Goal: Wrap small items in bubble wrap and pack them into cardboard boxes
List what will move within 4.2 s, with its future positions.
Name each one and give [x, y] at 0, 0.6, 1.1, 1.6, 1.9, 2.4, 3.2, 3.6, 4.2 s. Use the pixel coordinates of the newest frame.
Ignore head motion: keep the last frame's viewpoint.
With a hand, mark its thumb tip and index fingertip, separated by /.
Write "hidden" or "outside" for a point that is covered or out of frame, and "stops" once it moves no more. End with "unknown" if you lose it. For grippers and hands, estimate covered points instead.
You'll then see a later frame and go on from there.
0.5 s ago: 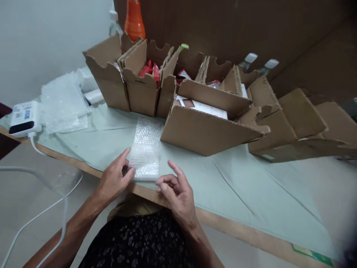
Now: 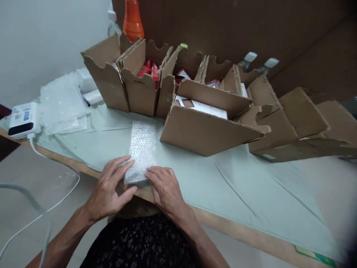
bubble wrap strip: [142, 155] [141, 159] [144, 160] [144, 174] [153, 191] [179, 192] [240, 118] [242, 119] hidden
left hand: [132, 179]/[135, 160] [132, 173]/[134, 162] [133, 163]/[133, 155] [143, 177]/[143, 165] [154, 188]/[154, 176] [166, 198]/[173, 191] [162, 176]/[165, 173] stops
right hand: [151, 180]/[141, 177] [146, 182]/[139, 175] [147, 179]/[144, 167] [150, 181]/[146, 173] [162, 187]/[163, 169] [185, 194]/[184, 178] [248, 115]/[239, 114] [245, 115]/[234, 112] [234, 121]/[226, 117]

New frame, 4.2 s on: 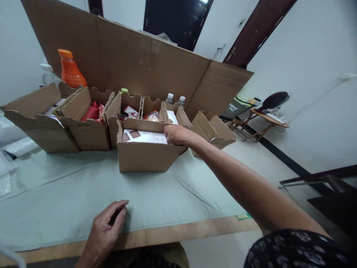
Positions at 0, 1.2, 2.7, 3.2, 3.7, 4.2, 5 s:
bubble wrap strip: hidden [161, 160] [229, 204] [226, 189] [216, 180] hidden hidden
cardboard box with white carton: [148, 149] [126, 167] [211, 192] [215, 169] [211, 161] [209, 158] [197, 134]
right hand: [169, 140]/[165, 138] [163, 183]/[168, 163] [223, 221]/[222, 209] [217, 199]/[218, 192] [209, 189]/[212, 185] [206, 185]/[210, 182] [192, 158]/[191, 151]

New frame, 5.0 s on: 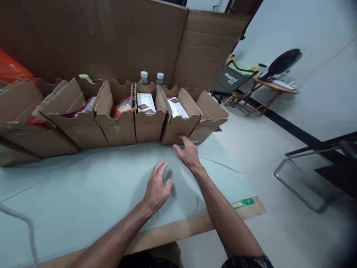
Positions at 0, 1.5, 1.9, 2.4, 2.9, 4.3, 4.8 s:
cardboard box with white carton: [149, 112] [130, 171] [96, 147] [99, 144] [88, 147] stops
left hand: [167, 179]/[168, 163] [102, 189]/[99, 173] [78, 169]/[73, 161] [82, 171]/[71, 155] outside outside outside
right hand: [175, 146]/[175, 138] [162, 202]/[168, 183] [134, 172]/[134, 156] [134, 173]/[136, 155] [134, 182]/[133, 179] stops

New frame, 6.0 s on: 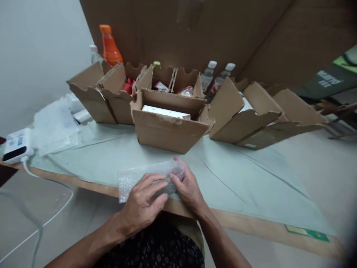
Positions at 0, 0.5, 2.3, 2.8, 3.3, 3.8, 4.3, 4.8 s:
short bubble wrap sheet: [151, 180] [175, 176] [133, 176] [10, 93] [76, 113] stops
bubble wrap strip: hidden hidden [45, 124] [45, 124] [45, 124] [67, 140] [93, 159] [159, 166]
left hand: [161, 188]/[169, 182] [149, 176]/[153, 166] [119, 173]/[129, 169] [34, 112]/[25, 108] [62, 134]/[56, 133] unknown
right hand: [170, 173]/[172, 158] [203, 178]/[208, 163] [144, 190]/[148, 189] [150, 177]/[151, 177] [151, 177]/[151, 176] [152, 178]/[150, 179] [119, 172]/[127, 156] [193, 169]/[198, 157]

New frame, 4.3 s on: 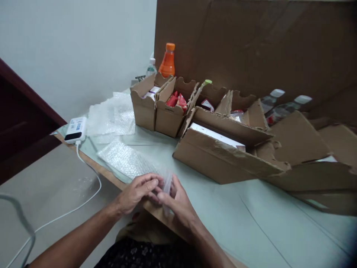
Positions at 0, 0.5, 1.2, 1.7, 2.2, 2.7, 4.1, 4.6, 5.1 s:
bubble wrap strip: [134, 165] [193, 193] [203, 199] [204, 197] [198, 197] [195, 203] [165, 174] [164, 177] [165, 180]
left hand: [156, 179]/[160, 179] [155, 186]/[156, 180] [177, 176]/[178, 165] [191, 162]/[183, 143] [162, 176]/[153, 173] [154, 169]/[153, 163] [157, 202]/[159, 185] [153, 196]/[155, 188] [153, 188]/[155, 182]
right hand: [159, 190]/[161, 169] [236, 213]/[241, 198] [246, 217]/[241, 205] [244, 180]/[236, 171] [246, 227]/[237, 218] [239, 230]/[234, 221] [172, 203]/[165, 200] [173, 211]/[166, 202] [172, 199]/[168, 189]

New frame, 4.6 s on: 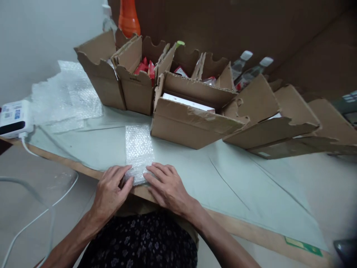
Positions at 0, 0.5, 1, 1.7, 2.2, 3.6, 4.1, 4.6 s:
cardboard box with white carton: [192, 115] [192, 115] [192, 115] [192, 115] [192, 115] [191, 117] [184, 123] [158, 125]
bubble wrap strip: [139, 155] [141, 157] [140, 163] [149, 179] [277, 142] [221, 123] [225, 125] [216, 144]
left hand: [130, 175]/[133, 168] [130, 167]/[132, 162] [129, 165]/[130, 158] [156, 182]/[155, 172] [165, 141]/[162, 107] [170, 132]/[172, 108] [173, 135]/[161, 116] [141, 147]/[129, 127]
right hand: [151, 184]/[144, 178] [150, 174]/[145, 165] [147, 174]/[144, 164] [160, 192]/[165, 162] [288, 143]/[289, 135] [226, 119]/[227, 119] [213, 144]/[215, 135] [200, 172]/[216, 147]

